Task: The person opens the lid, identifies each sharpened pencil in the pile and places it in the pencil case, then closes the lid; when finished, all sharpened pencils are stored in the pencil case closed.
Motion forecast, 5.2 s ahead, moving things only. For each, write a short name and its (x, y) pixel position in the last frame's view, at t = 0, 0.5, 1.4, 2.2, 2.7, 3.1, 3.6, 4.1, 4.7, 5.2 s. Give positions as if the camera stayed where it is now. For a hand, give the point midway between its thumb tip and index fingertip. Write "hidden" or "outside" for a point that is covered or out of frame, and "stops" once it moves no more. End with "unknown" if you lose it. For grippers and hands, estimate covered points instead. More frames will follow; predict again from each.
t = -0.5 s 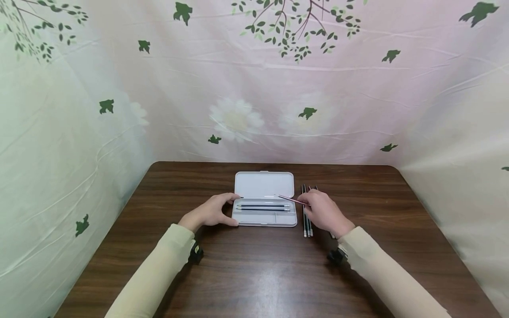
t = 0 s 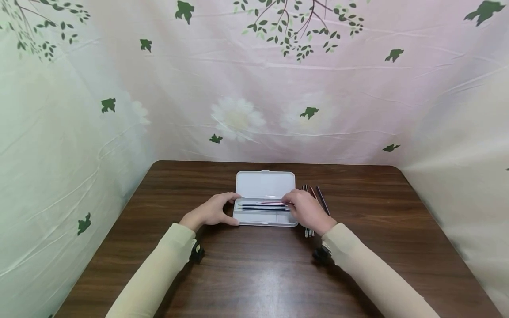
red striped pencil: (278, 203) (267, 205) stops
short green pencil: (309, 221) (309, 221) (309, 221) (309, 221) (309, 221) (309, 221) (309, 222) (311, 223) (308, 208) (302, 206)
right hand: (290, 205) (276, 206) (280, 205) (314, 208) (311, 210) (308, 211) (311, 212) (315, 218) (317, 214) (306, 209)

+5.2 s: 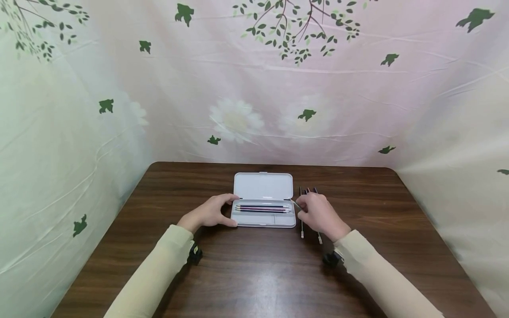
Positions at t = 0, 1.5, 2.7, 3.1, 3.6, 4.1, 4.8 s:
short green pencil: (300, 208) (250, 222) (255, 222) stops
right hand: (304, 211) (251, 218) (294, 205) (293, 202) (293, 197) (297, 193) (291, 206)

